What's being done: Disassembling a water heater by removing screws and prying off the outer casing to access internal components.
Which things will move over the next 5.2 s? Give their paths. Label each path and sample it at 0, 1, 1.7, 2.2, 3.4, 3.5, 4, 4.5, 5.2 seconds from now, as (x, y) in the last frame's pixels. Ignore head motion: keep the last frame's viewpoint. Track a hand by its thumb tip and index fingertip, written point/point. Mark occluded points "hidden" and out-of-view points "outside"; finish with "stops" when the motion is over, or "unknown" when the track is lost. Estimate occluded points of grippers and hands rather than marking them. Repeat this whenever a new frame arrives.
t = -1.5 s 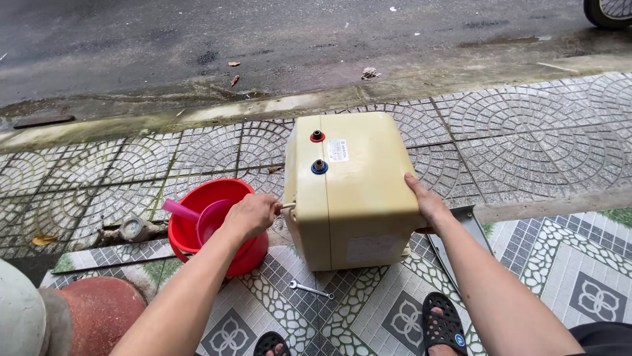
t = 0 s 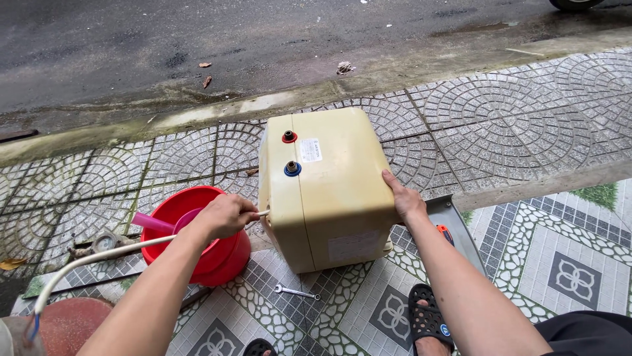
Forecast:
white power cord: (173, 238) (252, 213) (167, 244) (257, 215) (241, 213) (244, 211) (154, 246) (201, 252) (197, 280)
left hand: (255, 218)/(258, 223) (254, 218)/(254, 214) (261, 205)/(259, 221) (256, 222)/(255, 214) (250, 218)/(244, 212) (248, 217)/(243, 213) (246, 219)/(240, 231) (248, 215)/(251, 215) (263, 212)/(266, 213)
right hand: (378, 173)/(392, 195) (389, 173)/(406, 191) (276, 218)/(277, 193) (267, 206)/(272, 194) (402, 210)/(404, 215) (401, 209)/(403, 214) (412, 203)/(416, 215) (381, 166)/(399, 173) (377, 165)/(394, 174)

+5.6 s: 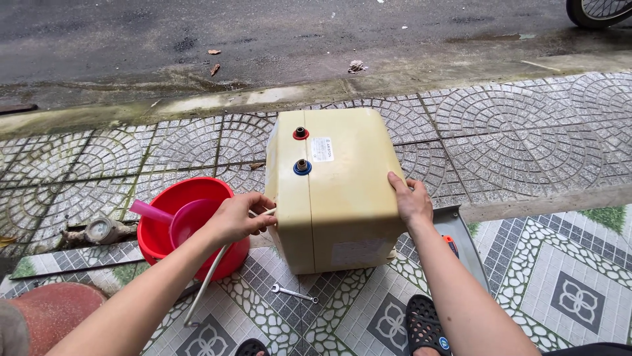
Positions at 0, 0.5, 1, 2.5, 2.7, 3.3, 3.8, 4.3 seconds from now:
white power cord: (223, 251) (255, 220) (260, 212) (266, 217) (182, 249) (265, 216) (254, 216) (255, 215)
left hand: (274, 223)/(272, 209) (259, 227)/(256, 218) (254, 219)/(248, 214) (261, 220)/(259, 223) (260, 218)/(258, 228) (260, 223)/(256, 223) (255, 228)/(250, 219) (254, 225)/(250, 217)
right hand: (389, 174)/(402, 184) (396, 172)/(402, 191) (400, 176)/(402, 199) (395, 176)/(396, 203) (397, 175)/(394, 202) (400, 178)/(400, 209) (410, 225)/(410, 224) (408, 223)/(409, 227)

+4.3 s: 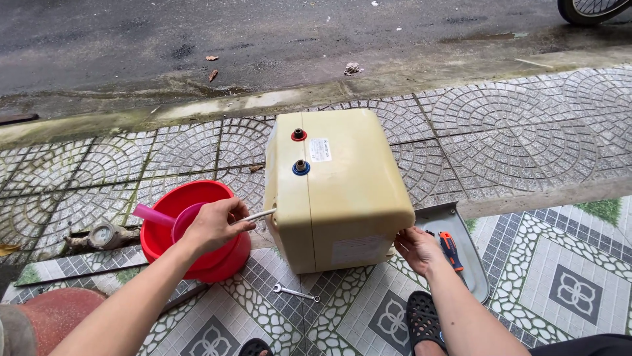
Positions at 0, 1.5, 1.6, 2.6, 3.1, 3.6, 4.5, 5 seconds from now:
white power cord: (251, 218) (259, 215) (265, 213) (267, 212) (261, 211) (260, 209) (260, 215) (252, 214)
left hand: (250, 228)/(246, 220) (249, 211)/(256, 225) (255, 218)/(253, 218) (258, 209)/(258, 227) (250, 222)/(250, 222) (248, 207)/(251, 226) (248, 221)/(250, 229) (249, 224)/(246, 213)

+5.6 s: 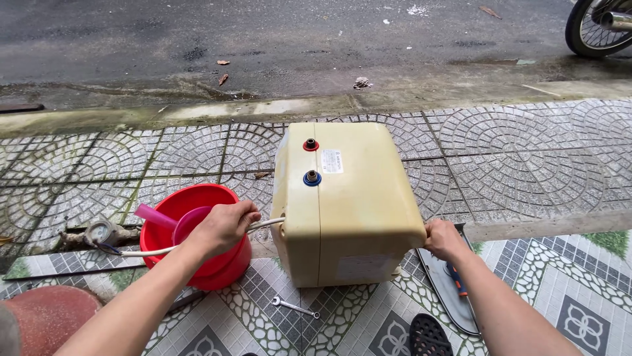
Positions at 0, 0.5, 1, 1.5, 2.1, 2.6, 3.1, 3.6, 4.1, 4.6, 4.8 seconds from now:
white power cord: (257, 225) (264, 220) (260, 220) (270, 224) (271, 221) (269, 222) (270, 222) (261, 222) (267, 224) (272, 220) (275, 219)
left hand: (258, 216)/(256, 221) (262, 228)/(258, 223) (263, 226)/(260, 219) (265, 223)/(258, 226) (263, 227)/(258, 220) (266, 228)/(259, 223) (267, 225)/(262, 232) (269, 226)/(265, 219) (266, 218)/(262, 223) (270, 226)/(267, 219) (273, 225)/(268, 225)
right hand: (420, 243)/(420, 245) (414, 250)/(422, 237) (422, 246)/(428, 235) (422, 243)/(422, 240) (429, 243)/(430, 237) (427, 244)/(428, 234) (424, 248)/(429, 232) (428, 243)/(430, 237) (425, 249)/(431, 235) (415, 243)/(423, 237) (417, 245)/(422, 237)

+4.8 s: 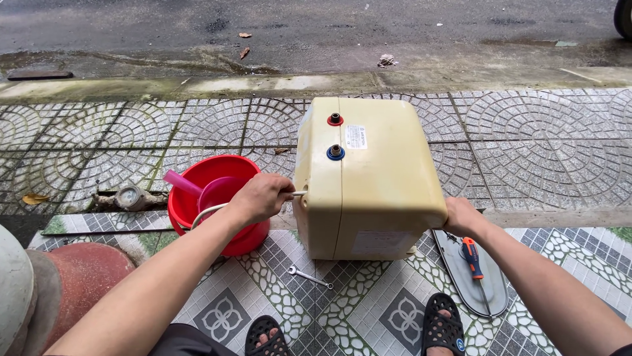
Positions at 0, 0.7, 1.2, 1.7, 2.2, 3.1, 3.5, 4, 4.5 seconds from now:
left hand: (294, 197)/(289, 197) (289, 198)/(287, 193) (296, 198)/(298, 206) (287, 211)/(285, 199) (285, 202)/(286, 208) (284, 196)/(281, 203) (297, 191)/(296, 209) (286, 203)/(288, 194) (273, 192)/(277, 191)
right hand: (433, 226)/(438, 218) (424, 231)/(434, 200) (432, 241)/(433, 205) (423, 234)/(430, 193) (428, 230)/(430, 200) (436, 231)/(440, 224) (440, 242)/(445, 235) (453, 253)/(457, 241) (430, 233)/(436, 234)

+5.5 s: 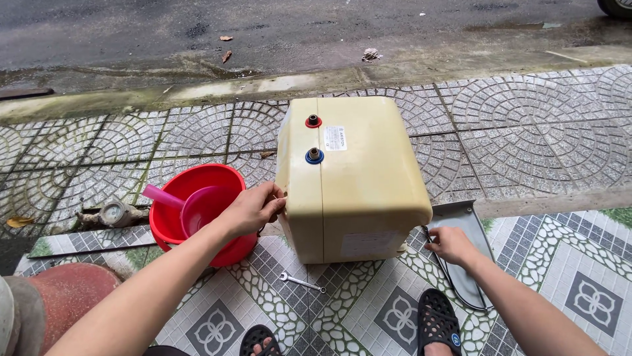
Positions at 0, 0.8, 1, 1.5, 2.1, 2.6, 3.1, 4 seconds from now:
cream water heater: (351, 178) (351, 178) (344, 171) (337, 168) (336, 163) (322, 166) (347, 181) (327, 192)
white power cord: (283, 199) (273, 200) (275, 200) (280, 202) hidden hidden (397, 121) (397, 121)
left hand: (283, 203)/(282, 204) (264, 203)/(263, 207) (274, 203)/(273, 210) (278, 199)/(272, 218) (300, 190)/(274, 179) (272, 202)/(259, 199) (273, 220)/(285, 240) (275, 272)/(272, 274)
right hand: (429, 247)/(429, 241) (420, 182)/(413, 188) (414, 177)/(407, 183) (411, 181)/(405, 187) (406, 176)/(402, 184) (405, 149)/(403, 162) (413, 162)/(431, 165) (374, 181)/(391, 155)

